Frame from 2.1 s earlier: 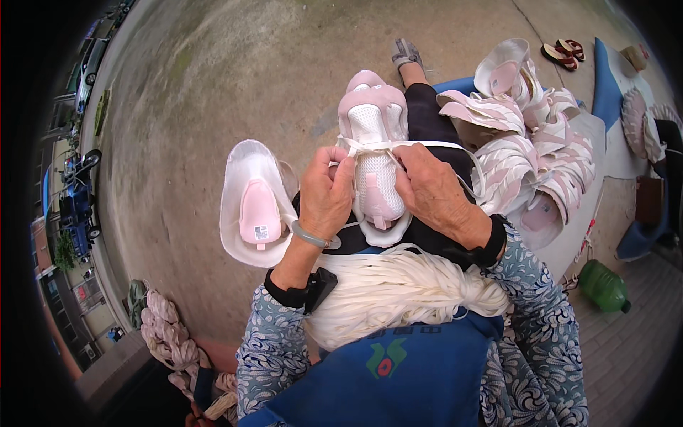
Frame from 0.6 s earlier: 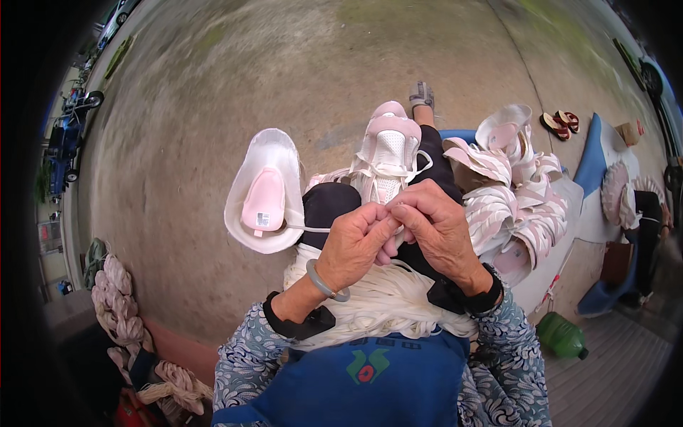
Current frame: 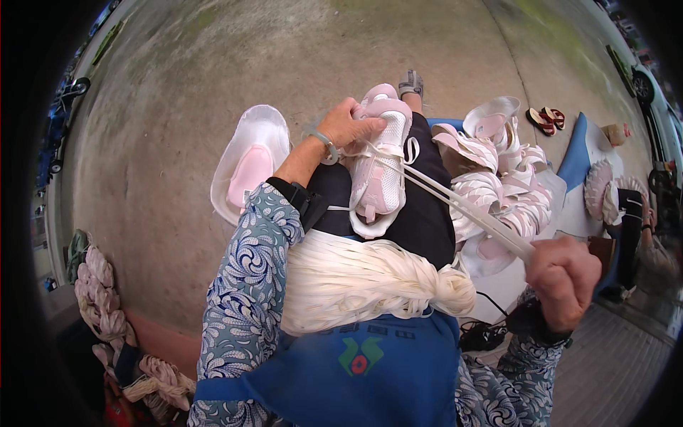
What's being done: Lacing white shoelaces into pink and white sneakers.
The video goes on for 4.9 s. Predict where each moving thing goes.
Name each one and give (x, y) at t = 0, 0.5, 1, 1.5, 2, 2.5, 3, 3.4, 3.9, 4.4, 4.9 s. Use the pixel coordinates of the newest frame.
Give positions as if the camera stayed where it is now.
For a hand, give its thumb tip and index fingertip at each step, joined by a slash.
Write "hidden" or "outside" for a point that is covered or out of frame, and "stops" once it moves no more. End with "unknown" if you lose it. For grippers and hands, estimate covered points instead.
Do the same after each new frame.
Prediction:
white shoelace: (411, 173) (421, 176) (388, 159) (379, 154) (380, 153) (385, 155) (386, 174) (389, 165) (383, 158) (379, 161) (388, 159)
left hand: (385, 125)/(362, 118) (372, 127)/(356, 121) (367, 152)/(363, 150) (353, 151)/(351, 150) (367, 154)/(359, 157) (370, 133)/(356, 121) (392, 123)/(376, 92) (389, 123)/(373, 96) (380, 123)/(361, 102) (357, 218)/(364, 222) (365, 206)/(368, 213)
right hand: (542, 275)/(536, 280) (646, 318)/(640, 312) (409, 189)/(412, 180) (386, 192)/(394, 183) (393, 164)/(399, 154) (396, 180)/(409, 169) (373, 229)/(381, 229) (392, 195)/(406, 187) (395, 198)/(392, 188) (379, 207)/(384, 208) (398, 197)/(406, 189)

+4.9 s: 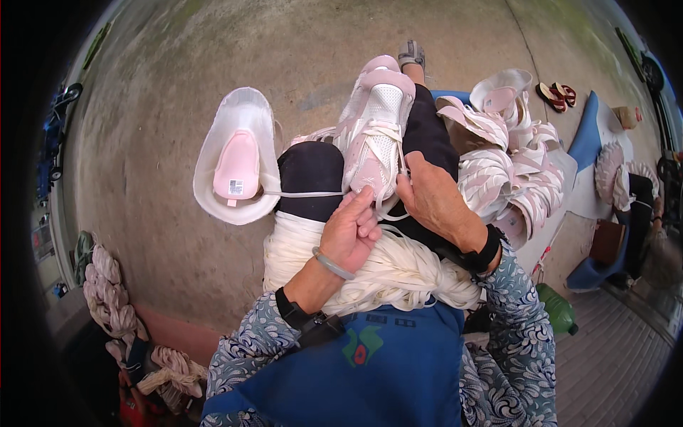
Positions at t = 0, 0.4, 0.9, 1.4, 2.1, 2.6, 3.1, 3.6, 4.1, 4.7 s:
white shoelace: (388, 137) (386, 139) (383, 141) (383, 154) (364, 167) (377, 159) (362, 159) (375, 144) (378, 143) (380, 142)
left hand: (363, 190)/(366, 197) (376, 188)/(380, 169) (369, 188)/(373, 173) (362, 189)/(369, 176) (343, 185)/(374, 194) (400, 269)/(408, 258) (360, 181)/(385, 189) (156, 211)/(158, 198) (97, 218)/(101, 199) (343, 157)/(345, 150)
right hand: (400, 179)/(409, 170) (404, 181)/(414, 177) (401, 204)/(413, 191) (398, 246)/(401, 239) (364, 341)/(354, 325) (381, 185)/(379, 185) (354, 238)/(354, 247) (488, 169)/(485, 187) (481, 179)/(480, 172) (438, 204)/(443, 201)

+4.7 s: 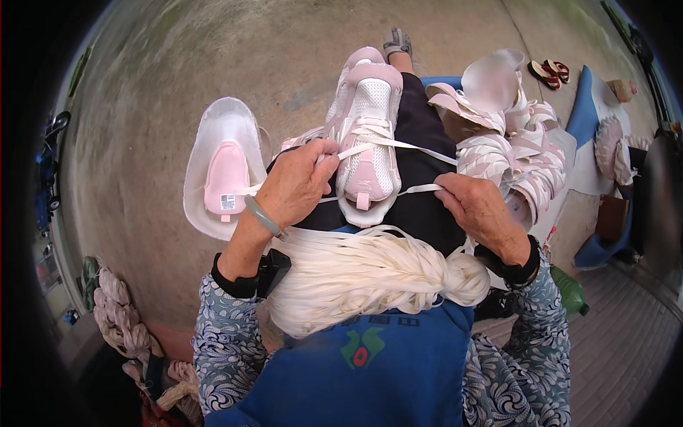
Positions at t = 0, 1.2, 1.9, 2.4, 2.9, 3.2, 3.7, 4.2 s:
white shoelace: (370, 139) (368, 135) (368, 129) (366, 129) (342, 149) (364, 139) (369, 149) (371, 141)
left hand: (332, 159)/(334, 151) (320, 126)/(316, 126) (374, 153)/(375, 144) (377, 155)/(373, 150) (240, 181)/(242, 185) (330, 220)/(333, 211) (376, 184)/(383, 180) (372, 182)/(381, 172)
right hand: (437, 198)/(442, 195) (406, 154)/(406, 149) (392, 151)/(396, 151) (390, 173)/(400, 151) (360, 188)/(355, 158) (359, 204)/(366, 213) unknown

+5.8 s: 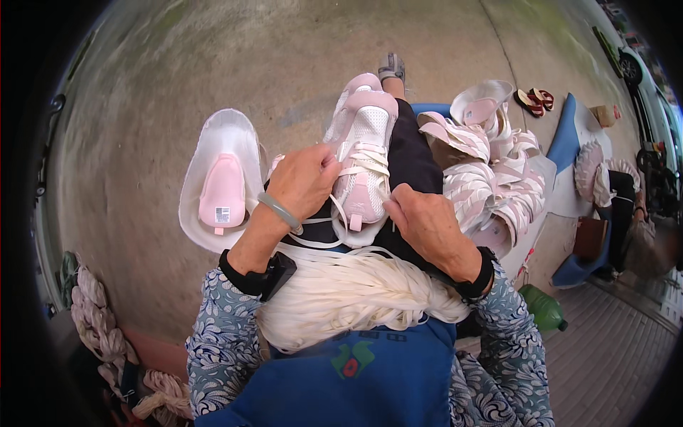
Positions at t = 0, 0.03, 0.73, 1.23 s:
left hand: (338, 164)/(325, 169) (336, 163)/(324, 169) (312, 169)/(320, 146) (326, 185)/(333, 176)
right hand: (387, 204)/(401, 202) (389, 205)/(401, 203) (401, 202)/(404, 198) (364, 184)/(370, 181)

